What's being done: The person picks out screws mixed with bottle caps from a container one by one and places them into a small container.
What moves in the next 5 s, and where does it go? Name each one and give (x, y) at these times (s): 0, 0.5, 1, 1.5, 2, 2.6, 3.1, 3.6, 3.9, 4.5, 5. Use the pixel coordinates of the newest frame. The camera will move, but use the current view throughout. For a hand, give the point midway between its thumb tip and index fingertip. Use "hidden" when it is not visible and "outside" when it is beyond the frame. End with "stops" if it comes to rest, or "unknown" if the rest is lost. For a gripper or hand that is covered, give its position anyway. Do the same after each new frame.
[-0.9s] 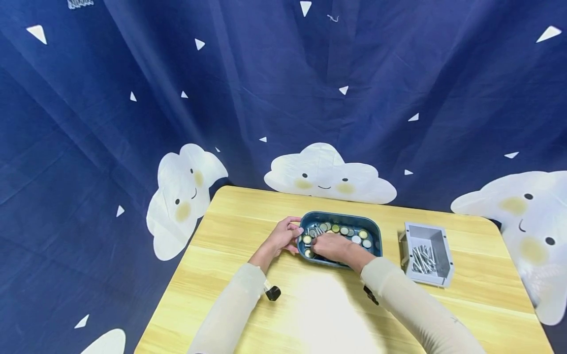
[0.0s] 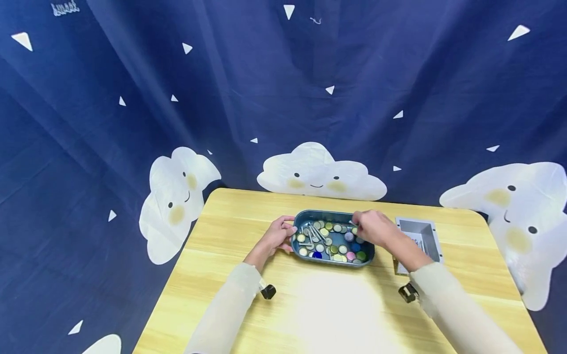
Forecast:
silver screw: (358, 230) (403, 233) (412, 247) hidden hidden hidden hidden hidden hidden hidden hidden
silver screw: hidden (329, 252) (329, 252) (329, 252) (329, 252) (328, 250) (329, 248) (331, 246) (342, 236) (384, 228) (408, 241)
right hand: (359, 228) (406, 236) (418, 253) (410, 237) (342, 244) (333, 251) (332, 247) (333, 246) (345, 240) (387, 233) (415, 246)

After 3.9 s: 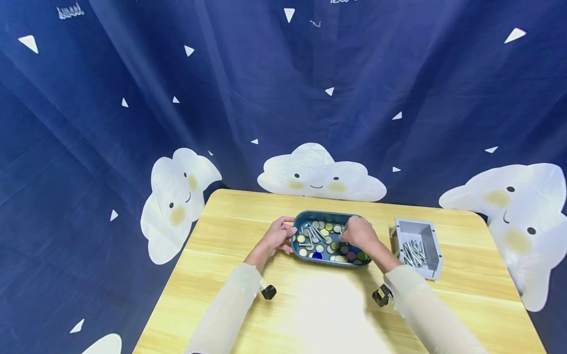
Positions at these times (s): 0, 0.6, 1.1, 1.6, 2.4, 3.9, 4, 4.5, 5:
silver screw: (341, 236) (383, 229) (407, 242) (407, 252) hidden hidden hidden hidden hidden
right hand: (345, 240) (387, 233) (414, 246) (416, 255) (398, 231) (318, 232) (318, 231) (318, 230) (323, 230)

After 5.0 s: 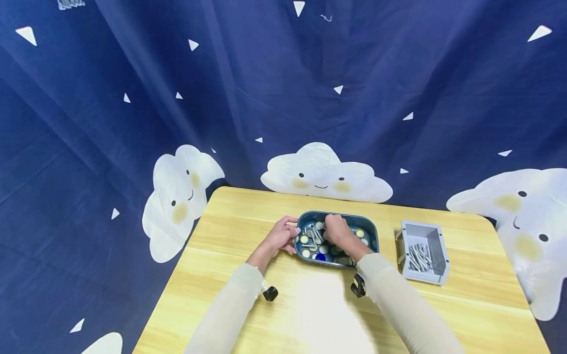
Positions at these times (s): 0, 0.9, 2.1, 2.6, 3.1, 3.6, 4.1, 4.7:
silver screw: (323, 229) (387, 222) (413, 251) hidden hidden hidden hidden hidden
right hand: (327, 232) (387, 226) (417, 255) (416, 237) (374, 218) (342, 220) (325, 228) (321, 233)

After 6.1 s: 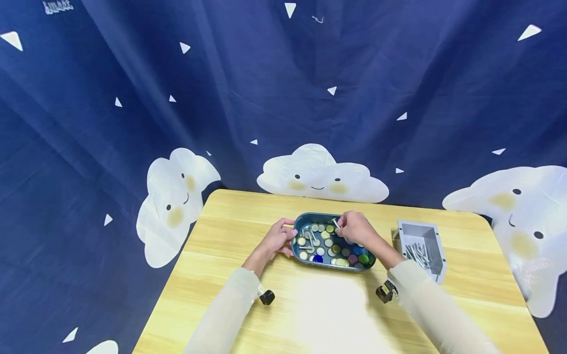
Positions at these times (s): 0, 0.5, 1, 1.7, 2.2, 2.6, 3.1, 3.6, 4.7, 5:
silver screw: (337, 224) (371, 225) (411, 236) (410, 251) hidden hidden hidden hidden hidden hidden
silver screw: hidden (313, 237) (313, 237) (313, 237) (313, 237) (313, 237) (313, 237) (313, 237) (332, 225) (360, 224)
right hand: (339, 231) (375, 233) (412, 246) (423, 258) (414, 243) (375, 224) (332, 222) (312, 230) (332, 227) (360, 225)

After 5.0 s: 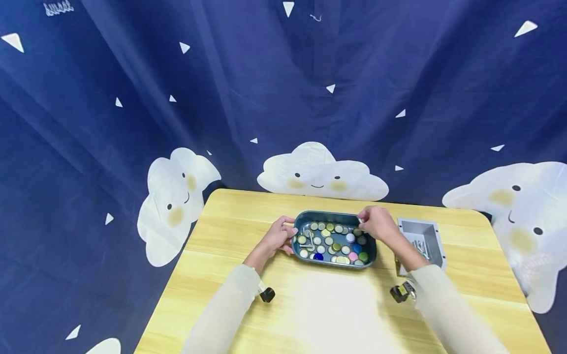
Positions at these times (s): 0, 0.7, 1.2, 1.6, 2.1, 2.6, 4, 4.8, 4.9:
silver screw: (361, 222) (412, 238) (412, 245) (411, 244) hidden hidden hidden hidden hidden
silver screw: (312, 239) (312, 239) (312, 239) (312, 239) (312, 239) (312, 239) (312, 237) (353, 231) (363, 229)
right hand: (360, 223) (414, 243) (417, 247) (416, 243) (396, 222) (338, 222) (313, 237) (356, 235) (366, 235)

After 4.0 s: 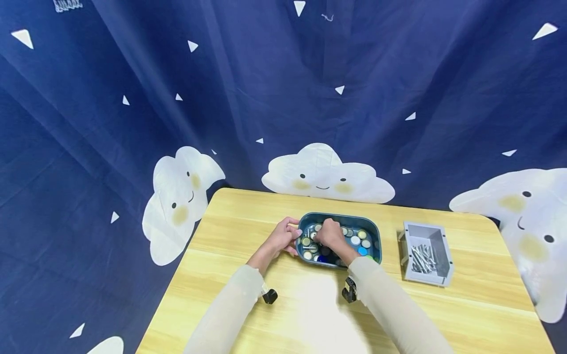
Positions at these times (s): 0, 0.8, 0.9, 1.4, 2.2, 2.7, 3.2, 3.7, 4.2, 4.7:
silver screw: (316, 239) (359, 233) (369, 232) (415, 246) (417, 253) hidden hidden hidden hidden hidden
right hand: (317, 239) (362, 238) (372, 238) (420, 253) (422, 254) (374, 226) (322, 236) (308, 248) (302, 246) (309, 247)

